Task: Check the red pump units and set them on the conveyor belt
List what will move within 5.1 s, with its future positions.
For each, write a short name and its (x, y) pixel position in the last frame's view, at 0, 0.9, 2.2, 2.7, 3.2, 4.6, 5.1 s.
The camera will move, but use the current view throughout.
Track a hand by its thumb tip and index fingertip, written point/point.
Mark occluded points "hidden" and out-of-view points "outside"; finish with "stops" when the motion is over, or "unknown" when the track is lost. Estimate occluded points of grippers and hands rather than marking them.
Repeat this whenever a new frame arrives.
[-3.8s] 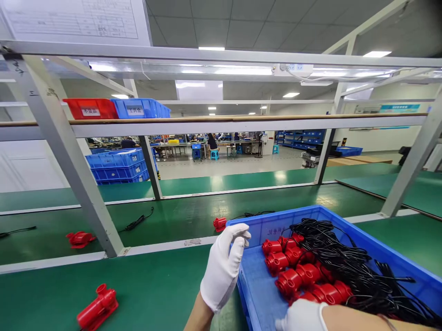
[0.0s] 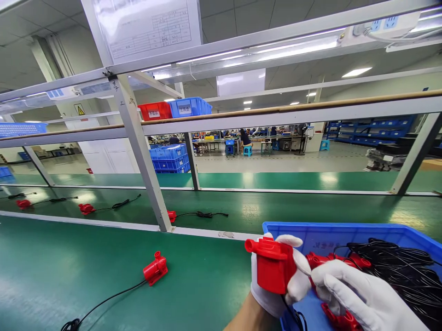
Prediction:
red pump with black cord: (274, 263) hidden (179, 206) stops
red pump with black cord: (325, 281) (325, 281) (324, 281) (299, 244) (295, 252) hidden (292, 188)
left hand: (265, 234)/(296, 242) (210, 213)/(223, 201) (266, 225)/(279, 224) (290, 234)/(306, 231) unknown

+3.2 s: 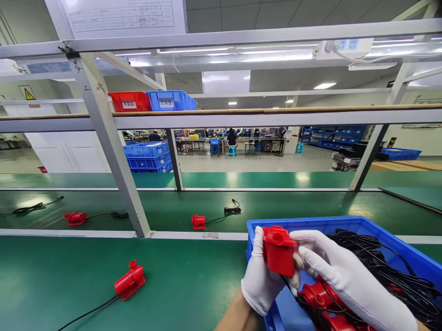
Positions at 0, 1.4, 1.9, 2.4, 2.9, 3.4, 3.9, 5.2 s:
red pump with black cord: (279, 250) hidden (261, 182) (171, 210) stops
red pump with black cord: (295, 255) (295, 255) (295, 255) (295, 255) (291, 256) (289, 244) (281, 245) (277, 265)

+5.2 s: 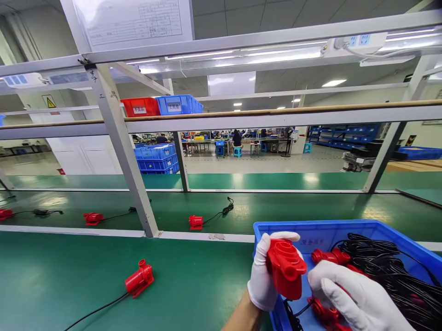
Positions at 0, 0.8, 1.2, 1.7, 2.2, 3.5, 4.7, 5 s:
red pump with black cord: (285, 267) (291, 215) (292, 207) (274, 215) stops
red pump with black cord: (327, 300) (327, 300) (327, 300) (327, 300) (323, 307) (283, 251) (278, 265) (261, 262)
left hand: (262, 233)/(296, 238) (194, 222)/(201, 201) (199, 217)/(208, 201) (206, 215)/(218, 203) (271, 233)/(280, 227) unknown

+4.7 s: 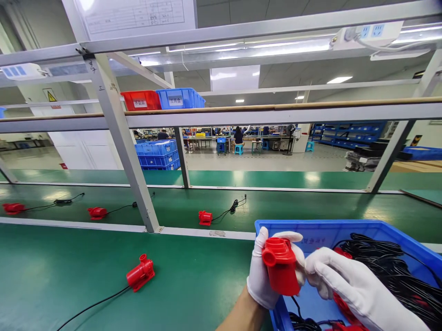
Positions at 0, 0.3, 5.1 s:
red pump with black cord: (280, 264) (263, 261) (282, 136)
left hand: (261, 227)/(299, 239) (259, 233)/(289, 243) (160, 240)/(169, 217)
right hand: (310, 263)/(311, 285) (309, 267)/(309, 286) (320, 116)/(321, 149)

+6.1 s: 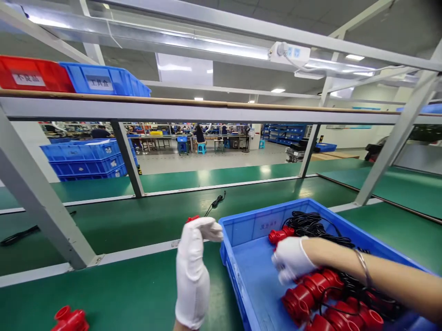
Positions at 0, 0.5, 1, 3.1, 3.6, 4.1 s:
red pump with black cord: (289, 268) hidden hidden (235, 208) (131, 222) (131, 222)
left hand: (201, 231)/(213, 223) (269, 243)/(257, 226) (228, 227)/(250, 240) (175, 248)/(173, 218) (193, 234)/(198, 216) (257, 244)/(258, 235)
right hand: (285, 283)/(286, 274) (275, 231)/(278, 233) (262, 234)/(265, 247) (233, 208)/(236, 204) (250, 233)/(257, 232) unknown

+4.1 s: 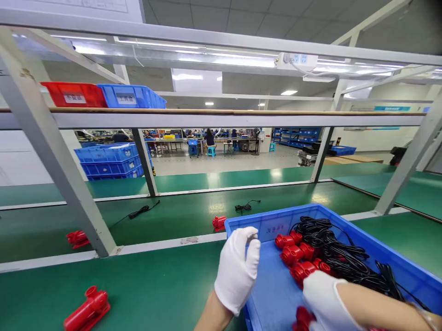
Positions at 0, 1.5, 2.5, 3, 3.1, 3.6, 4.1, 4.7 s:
red pump with black cord: hidden (190, 258) (249, 197) (255, 190) (253, 200) (239, 207) stops
red pump with black cord: (285, 242) (285, 242) (285, 242) (285, 242) (285, 242) (284, 237) (275, 214) (257, 252)
left hand: (257, 243)/(260, 234) (229, 238)/(249, 240) (207, 244)/(201, 213) (201, 226)/(198, 209) (203, 226)/(200, 209) (220, 229)/(217, 211) (261, 241)/(253, 224) (239, 229)/(273, 235)

